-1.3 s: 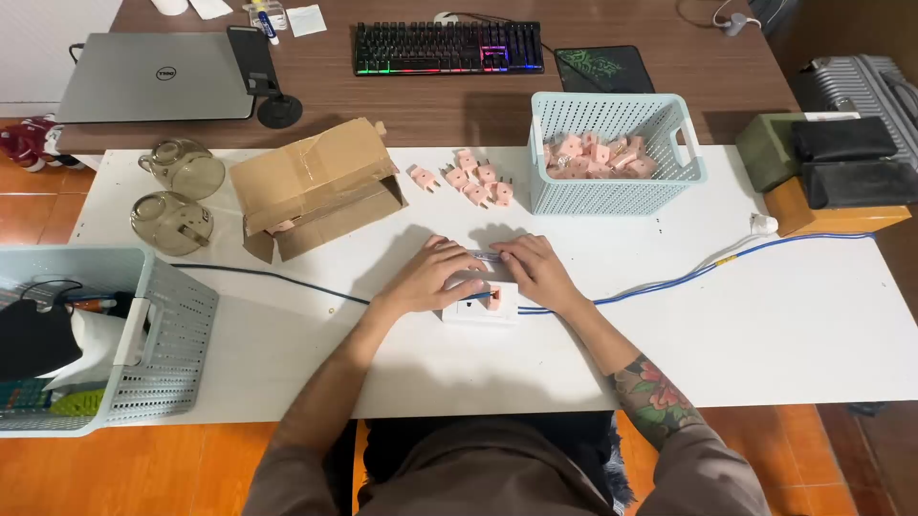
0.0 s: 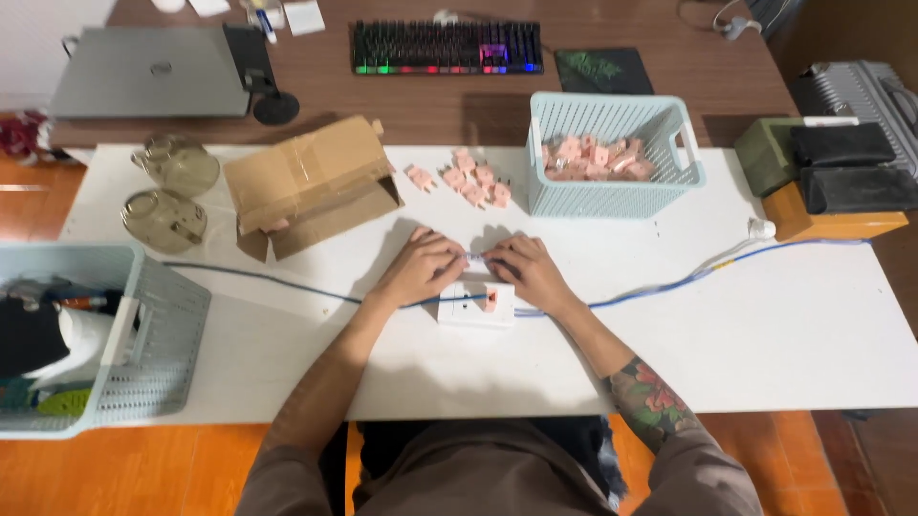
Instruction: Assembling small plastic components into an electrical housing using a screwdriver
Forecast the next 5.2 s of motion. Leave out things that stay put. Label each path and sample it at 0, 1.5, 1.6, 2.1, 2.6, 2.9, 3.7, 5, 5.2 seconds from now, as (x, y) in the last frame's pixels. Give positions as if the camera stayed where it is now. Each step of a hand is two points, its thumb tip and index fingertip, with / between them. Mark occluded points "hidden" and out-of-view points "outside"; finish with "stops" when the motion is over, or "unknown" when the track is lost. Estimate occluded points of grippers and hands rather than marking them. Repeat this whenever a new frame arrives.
clear-handled screwdriver: (478, 259) (478, 274) (480, 274) (486, 280) (480, 282) (474, 280) (477, 280) (474, 307) (474, 307)
pink two-pin plug: (489, 300) (489, 300) (489, 300) (489, 300) (489, 300) (489, 300) (489, 300) (493, 292) (498, 283)
left hand: (465, 264)/(457, 273) (465, 263)/(455, 277) (466, 263)/(456, 277) (466, 261)/(456, 276) (466, 262)/(459, 267) (464, 261)/(458, 267) (471, 269)/(464, 256) (482, 326)/(478, 280) (486, 326)/(478, 279)
right hand: (493, 266)/(487, 258) (491, 267)/(486, 257) (491, 267)/(487, 257) (491, 268)/(488, 257) (491, 267)/(488, 255) (490, 265)/(488, 253) (498, 265)/(496, 252) (478, 305)/(485, 288) (485, 292)/(489, 283)

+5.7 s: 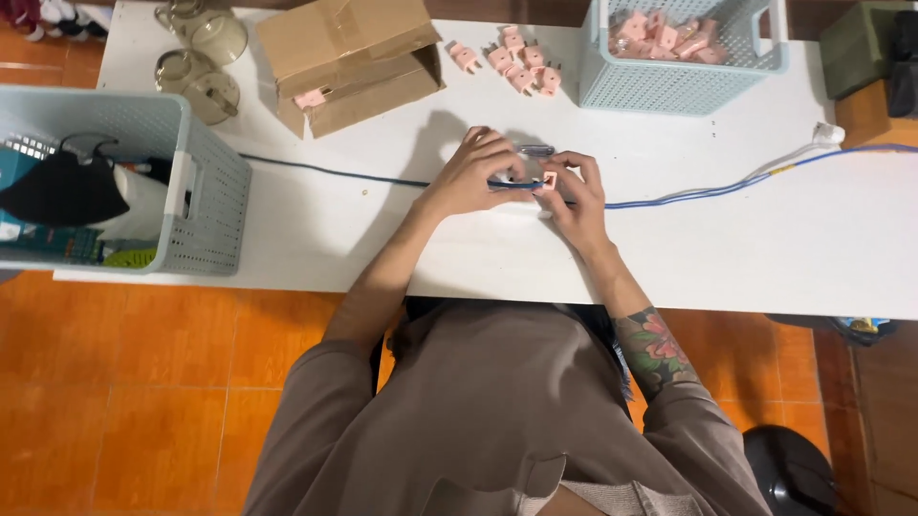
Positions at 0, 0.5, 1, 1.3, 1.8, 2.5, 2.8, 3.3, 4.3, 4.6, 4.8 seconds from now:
clear-handled screwdriver: (531, 149) (531, 149) (531, 149) (531, 149) (531, 149) (541, 164) (563, 129) (588, 140) (580, 133) (578, 122) (588, 116)
white socket box: (522, 192) (520, 189) (612, 131) (575, 116) (567, 114) stops
pink two-pin plug: (549, 181) (516, 115) (526, 140) (531, 162) (510, 128) (503, 116) (508, 128) (525, 151) (512, 162) (515, 170) (516, 170)
dark blue cable: (344, 173) (355, 154) (360, 149) (356, 147) (346, 154) (344, 152) (343, 154) (349, 152) (359, 138) stops
left hand: (535, 201)/(519, 179) (497, 134)/(499, 134) (522, 158)/(508, 138) (515, 169)/(503, 163) (481, 133)/(493, 139) (471, 127)/(486, 129) (476, 132)/(490, 132) (500, 148)/(507, 150) (509, 176)/(519, 152) (511, 180)/(521, 162) (512, 180)/(520, 165)
right hand: (534, 189)/(542, 161) (513, 215)/(532, 166) (597, 151)/(632, 118) (563, 136)/(590, 99) (548, 152)/(559, 132) (528, 182)/(543, 174) (558, 151)/(559, 145) (528, 147)/(530, 159) (545, 158)/(548, 131) (556, 149)/(566, 142) (574, 144)/(567, 137)

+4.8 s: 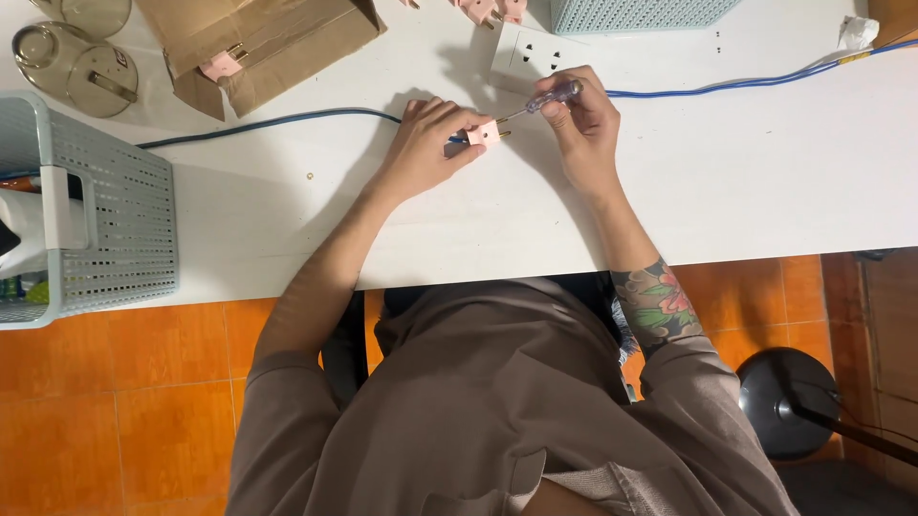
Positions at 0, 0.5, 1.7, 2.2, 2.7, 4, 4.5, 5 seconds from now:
clear-handled screwdriver: (539, 102) (520, 117) (388, 120) (418, 100) (482, 97) (515, 136) (530, 152) (530, 151)
pink two-pin plug: (485, 133) (482, 133) (495, 124) (499, 116) (488, 125) (488, 130) stops
left hand: (481, 147)/(488, 128) (484, 146)/(483, 131) (486, 121)/(487, 120) (488, 122)/(487, 115) (493, 138)/(477, 125) (492, 148)/(476, 127) (494, 157)/(481, 127) (482, 150)/(475, 133)
right hand: (546, 100)/(538, 89) (521, 118)/(517, 97) (476, 113)/(473, 88) (492, 96)/(507, 50) (504, 94)/(524, 46) (507, 108)/(500, 80) (498, 115)/(497, 82) (510, 111)/(496, 82)

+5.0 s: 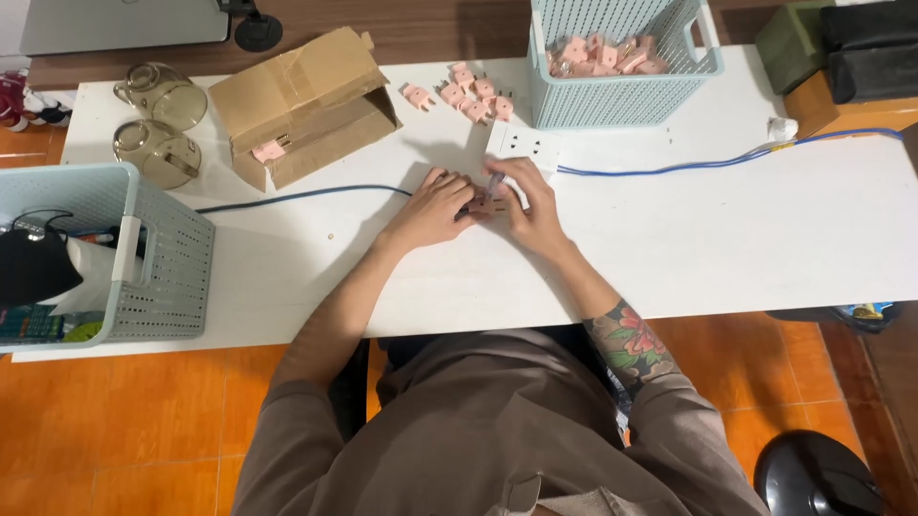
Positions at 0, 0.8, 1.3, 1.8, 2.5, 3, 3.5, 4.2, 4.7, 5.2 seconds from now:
clear-handled screwdriver: (495, 183) (518, 189) (501, 190) (501, 207) (518, 191) (508, 181) (501, 187) (500, 189) stops
pink two-pin plug: (483, 206) (458, 173) (448, 165) (475, 204) (481, 217) stops
dark blue cable: (318, 191) (312, 202) (308, 206) (311, 212) stops
left hand: (477, 218)/(471, 205) (445, 158)/(454, 155) (431, 150)/(444, 147) (487, 224)/(480, 190) (482, 233)/(483, 201) (485, 227)/(485, 213) (487, 229)/(473, 219) (488, 225)/(480, 216) (487, 228)/(462, 221) (489, 226)/(464, 219)
right hand: (497, 182)/(484, 160) (508, 187)/(495, 181) (497, 191)/(485, 184) (478, 219)/(484, 195) (500, 190)/(497, 182) (513, 173)/(501, 165) (500, 186)/(493, 175) (492, 191)/(495, 177) (484, 196)/(489, 174) (492, 193)/(488, 174)

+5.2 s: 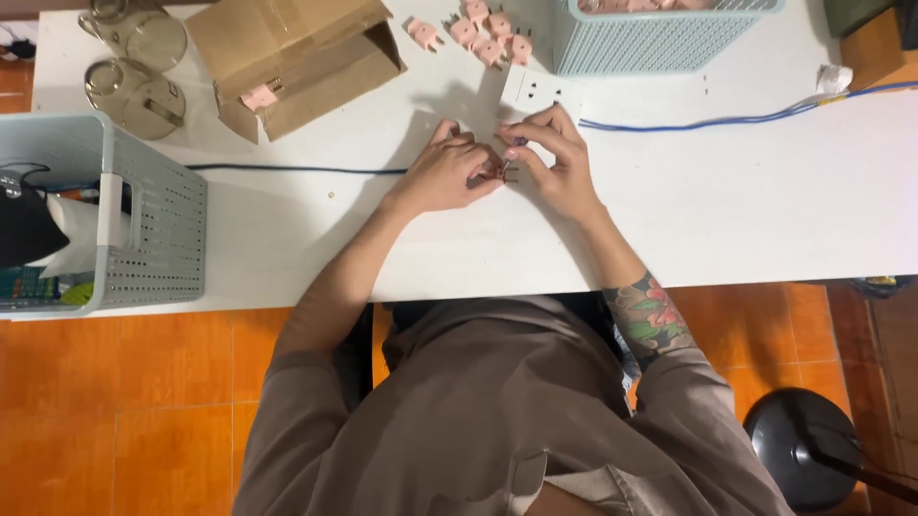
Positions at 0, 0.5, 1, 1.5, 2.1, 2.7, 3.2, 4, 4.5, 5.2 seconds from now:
clear-handled screwdriver: (514, 151) (513, 152) (514, 151) (536, 129) (525, 136) (518, 140) (514, 143) stops
left hand: (502, 184)/(475, 177) (500, 186)/(475, 179) (499, 185)/(479, 173) (498, 176)/(499, 157) (480, 180)/(480, 163) (490, 187)/(488, 179) (492, 191)/(485, 180) (498, 192)/(476, 182) (493, 193)/(479, 181) (491, 189)/(480, 179)
right hand: (509, 149)/(505, 127) (518, 145)/(504, 125) (518, 146)/(508, 126) (548, 123)/(553, 92) (523, 132)/(524, 105) (518, 137)/(517, 112) (512, 143)/(509, 116) (500, 156)/(495, 133) (515, 148)/(504, 132) (521, 144)/(501, 124)

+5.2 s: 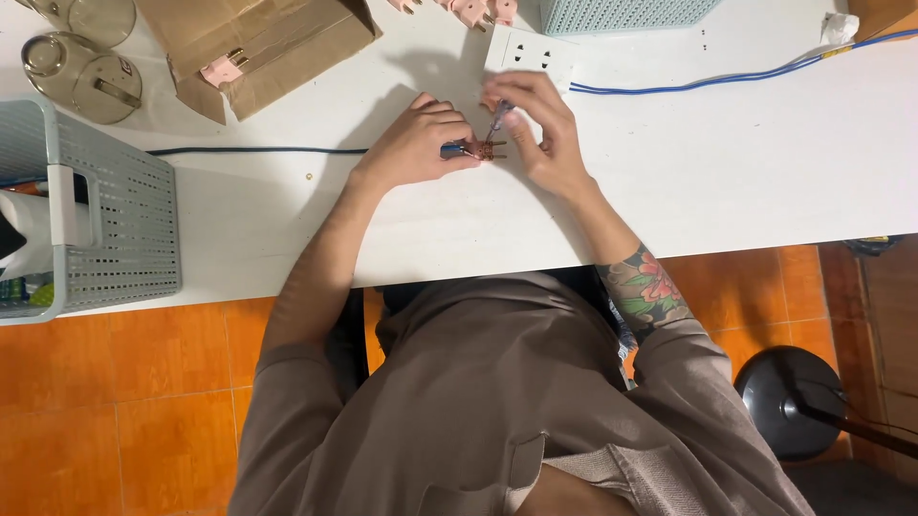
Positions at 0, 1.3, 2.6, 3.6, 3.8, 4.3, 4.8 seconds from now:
right hand: (508, 113)/(485, 91) (502, 115)/(489, 87) (501, 120)/(480, 108) (514, 123)/(496, 100) (509, 130)/(498, 109) (495, 137)/(489, 115) (518, 119)/(498, 93)

